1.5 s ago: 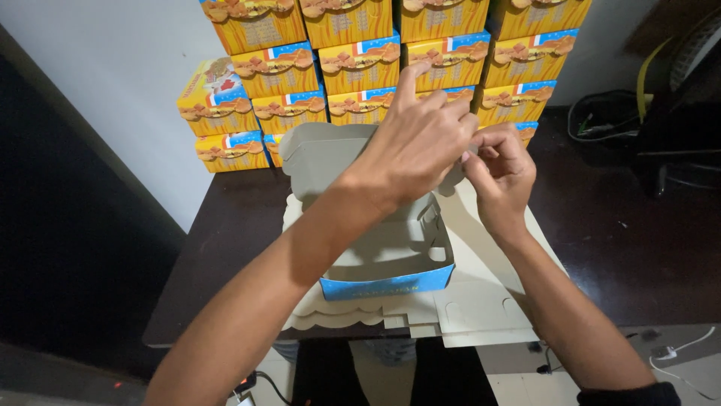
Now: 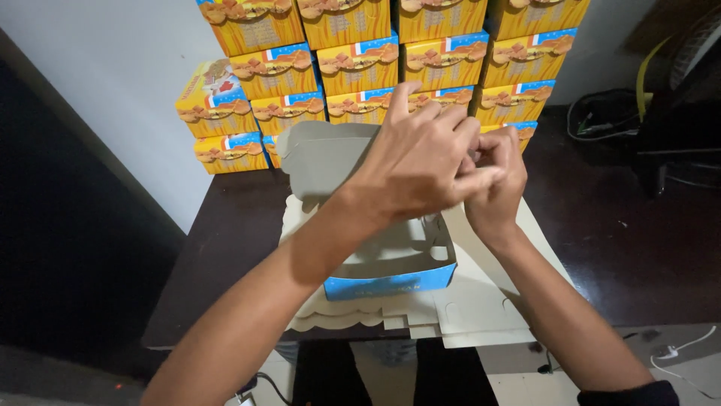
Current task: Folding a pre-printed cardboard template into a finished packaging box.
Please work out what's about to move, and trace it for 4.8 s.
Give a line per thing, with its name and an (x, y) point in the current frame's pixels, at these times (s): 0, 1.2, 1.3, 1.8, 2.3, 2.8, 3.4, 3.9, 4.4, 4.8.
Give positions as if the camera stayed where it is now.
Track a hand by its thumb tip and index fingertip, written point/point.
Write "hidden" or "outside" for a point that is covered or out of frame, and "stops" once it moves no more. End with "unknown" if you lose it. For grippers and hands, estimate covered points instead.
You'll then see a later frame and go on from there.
left hand: (505, 174)/(467, 146) (480, 142)/(467, 158) (482, 145)/(470, 159) (462, 138)/(467, 140) (451, 136)/(458, 142) (463, 139)/(462, 135) (452, 130)/(423, 137) (437, 146)/(430, 143) (440, 154)/(433, 147) (446, 151)/(435, 141)
right hand: (470, 152)/(474, 158) (473, 150)/(469, 157) (474, 150)/(467, 151) (464, 152)/(472, 157) (460, 155)/(461, 155) (466, 157)/(471, 158) (467, 148)/(476, 146) (449, 150)/(455, 147) stops

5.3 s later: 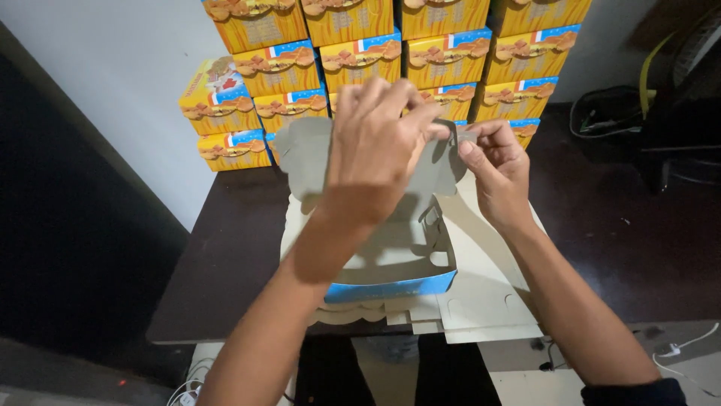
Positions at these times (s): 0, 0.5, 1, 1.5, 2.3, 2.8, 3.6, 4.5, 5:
blue and yellow cardboard martabak box: (380, 211) (384, 216) (376, 222) (379, 220) (390, 223) (383, 221) (385, 245) (380, 183) (342, 169)
left hand: (442, 132)/(439, 110) (432, 146)/(447, 158) (407, 142)/(403, 138) (410, 144)/(388, 156) (351, 139)/(342, 136) (372, 171)/(399, 123) (380, 289)/(396, 239) (462, 160)/(441, 171) (405, 150)/(394, 156)
right hand: (465, 145)/(473, 140) (453, 153)/(464, 134) (459, 152)/(466, 132) (457, 154)/(467, 134) (457, 156)/(467, 129) (460, 169)/(468, 155) (446, 255)/(420, 244) (442, 154)/(446, 147) (418, 146)/(416, 131)

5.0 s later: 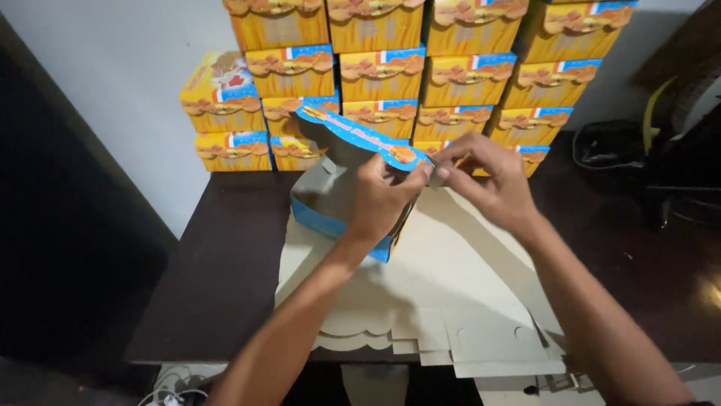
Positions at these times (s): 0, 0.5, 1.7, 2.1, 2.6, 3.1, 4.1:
blue and yellow cardboard martabak box: (355, 184) (337, 180) (341, 179) (337, 179) (339, 179) (342, 180) (343, 220)
left hand: (423, 170)/(410, 174) (417, 173)/(407, 182) (403, 165)/(394, 173) (392, 163)/(380, 175) (403, 164)/(397, 166) (407, 164)/(410, 162) (401, 161)/(391, 156)
right hand: (438, 168)/(438, 152) (441, 162)/(435, 163) (418, 155)/(415, 156) (421, 155)/(418, 155) (412, 158)/(411, 159) (418, 155)/(421, 155) (434, 185)/(404, 195)

